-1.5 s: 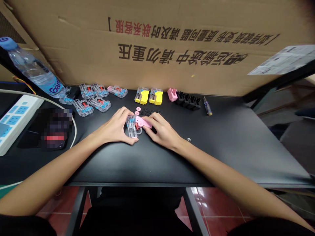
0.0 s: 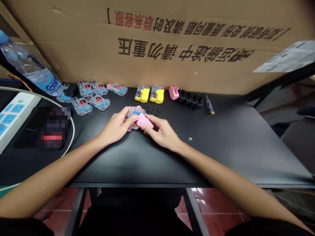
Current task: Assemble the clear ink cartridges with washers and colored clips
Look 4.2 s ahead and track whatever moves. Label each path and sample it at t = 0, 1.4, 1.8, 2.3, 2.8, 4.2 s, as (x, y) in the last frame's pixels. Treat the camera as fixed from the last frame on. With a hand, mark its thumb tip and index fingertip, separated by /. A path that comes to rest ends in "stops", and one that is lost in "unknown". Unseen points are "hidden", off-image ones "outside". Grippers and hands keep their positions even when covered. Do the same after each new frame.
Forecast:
clear ink cartridge: (134, 117) (139, 105) (117, 90) (123, 103) (129, 98) (131, 92)
pink clip: (144, 122) (144, 114) (124, 95) (128, 107) (133, 99) (136, 94)
clear ink cartridge with pink tip: (118, 89) (118, 89) (118, 89) (118, 89) (118, 89) (125, 111)
left hand: (140, 116)/(139, 113) (142, 118)/(137, 122) (120, 96)/(114, 85) (126, 104)/(121, 98) (126, 104)/(124, 106) (126, 111)/(120, 118)
right hand: (140, 125)/(137, 119) (144, 118)/(142, 123) (149, 115)/(143, 116) (143, 122)/(135, 114) (145, 121)/(138, 120) (147, 118)/(140, 110)

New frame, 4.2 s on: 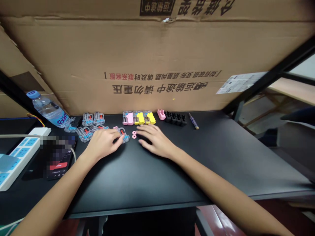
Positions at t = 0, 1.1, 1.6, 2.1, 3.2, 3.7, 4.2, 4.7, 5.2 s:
pink clip: (161, 115) (152, 135) (135, 152) (139, 156) (139, 157) (139, 156) (135, 152) stops
pink washer: (134, 136) (134, 136) (134, 136) (136, 150) (132, 152) (134, 151) hidden hidden hidden
left hand: (123, 135)/(119, 141) (129, 141)/(129, 139) (140, 149)/(135, 142) (139, 160)/(137, 151) (139, 157)/(136, 150) (139, 158)/(138, 151) (133, 143)/(133, 147) (138, 159)/(139, 148) (138, 156)/(138, 149)
right hand: (141, 139)/(135, 133) (152, 130)/(149, 130) (141, 136)/(134, 134) (140, 149)/(140, 147) (138, 151)/(138, 151) (138, 151)/(140, 145) (139, 150)/(137, 144) (139, 135)/(133, 131) (137, 137)/(137, 139)

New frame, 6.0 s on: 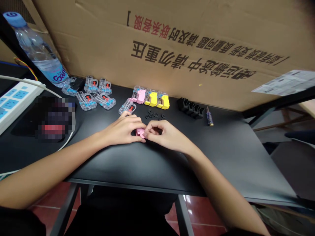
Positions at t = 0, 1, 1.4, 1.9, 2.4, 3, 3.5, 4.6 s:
clear ink cartridge with pink tip: (127, 108) (127, 108) (127, 108) (127, 108) (130, 106) (135, 130) (136, 123) (135, 128)
pink clip: (142, 134) (142, 134) (144, 133) (143, 132) (148, 130) (155, 118) (161, 119) (159, 121)
left hand: (147, 141)/(144, 133) (146, 140)/(144, 133) (147, 140)/(145, 133) (147, 136)/(145, 129) (133, 112)/(133, 112) (136, 144)/(139, 120) (137, 126)/(136, 111) (133, 140)/(141, 125)
right hand: (145, 135)/(147, 139) (140, 136)/(151, 135) (138, 134)/(153, 129) (141, 128)/(148, 127) (144, 134)/(143, 124) (154, 122)/(149, 116) (154, 121)/(155, 106) (153, 123)/(150, 112)

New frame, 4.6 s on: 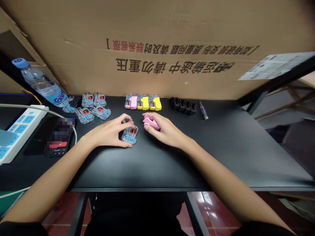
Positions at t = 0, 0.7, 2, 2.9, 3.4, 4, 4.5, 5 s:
clear ink cartridge with pink tip: (130, 134) (136, 131) (134, 129) (134, 126) (135, 126) (135, 125) (136, 127) (136, 115)
pink clip: (151, 123) (151, 123) (145, 126) (145, 126) (144, 126) (144, 126) (144, 127) (146, 118)
left hand: (130, 145)/(136, 130) (134, 137)/(137, 129) (138, 125)/(137, 122) (137, 124)/(135, 121) (137, 124)/(136, 121) (138, 125)/(136, 121) (141, 126)/(136, 124) (136, 121)/(134, 125)
right hand: (145, 126)/(142, 116) (145, 128)/(140, 120) (142, 125)/(134, 123) (141, 125)/(135, 118) (141, 126)/(134, 120) (140, 126)/(135, 120) (140, 125)/(137, 127) (144, 119)/(145, 122)

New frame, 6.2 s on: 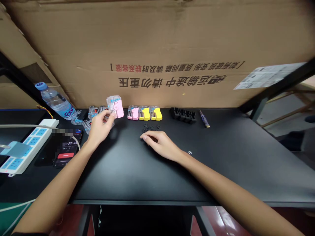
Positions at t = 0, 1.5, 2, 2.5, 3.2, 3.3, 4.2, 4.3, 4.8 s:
clear ink cartridge with pink tip: (113, 105) (124, 113) stops
pink clip: (118, 109) (128, 114) stops
clear ink cartridge: hidden hidden (130, 140) (131, 139) (125, 132) (126, 134) (121, 125) stops
black clip: (174, 113) (174, 113) (174, 113) (174, 114) (177, 118) (172, 117) (136, 140) stops
black washer: hidden hidden hidden (160, 138) (160, 138) (160, 138) (155, 134) (153, 135) (148, 138)
left hand: (116, 114)/(115, 119) (112, 120)/(112, 110) (132, 135)/(131, 138) (132, 134)/(132, 137) (125, 127)/(126, 130) (130, 129)/(130, 130) (140, 140)/(141, 130) stops
right hand: (143, 136)/(141, 141) (143, 142)/(139, 144) (153, 127)/(150, 130) (175, 117)/(173, 115) (172, 121)/(176, 121) (166, 119)/(171, 115) (156, 134)/(153, 135) (154, 135)/(151, 136) (152, 139)/(149, 137)

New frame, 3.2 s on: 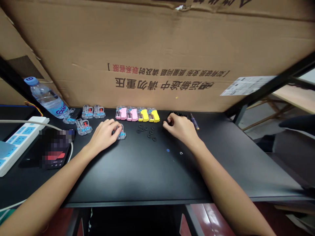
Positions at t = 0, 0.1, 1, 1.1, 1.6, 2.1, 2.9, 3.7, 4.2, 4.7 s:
clear ink cartridge: (120, 132) (121, 134) (116, 125) stops
black clip: (170, 120) (166, 119) (130, 140) (130, 141) (130, 142) (132, 142) (132, 142) (133, 143) (131, 139) (135, 141)
black washer: (154, 139) (154, 139) (149, 135) (147, 136) (143, 138) (137, 138) (135, 139) (136, 139) hidden hidden
left hand: (120, 127)/(121, 131) (125, 130)/(125, 130) (134, 140)/(136, 130) (134, 141)/(136, 131) (134, 141)/(137, 133) (131, 138)/(136, 132) (132, 138)/(136, 132) (134, 141)/(138, 133) (132, 139)/(133, 129) (130, 141)/(135, 143)
right hand: (165, 122)/(169, 123) (160, 120)/(165, 117) (150, 135)/(148, 136) (149, 136)/(146, 137) (146, 140)/(144, 138) (139, 141)/(135, 138) (135, 141)/(136, 141) (135, 139)/(140, 133) (152, 131)/(154, 132) (150, 141)/(155, 141)

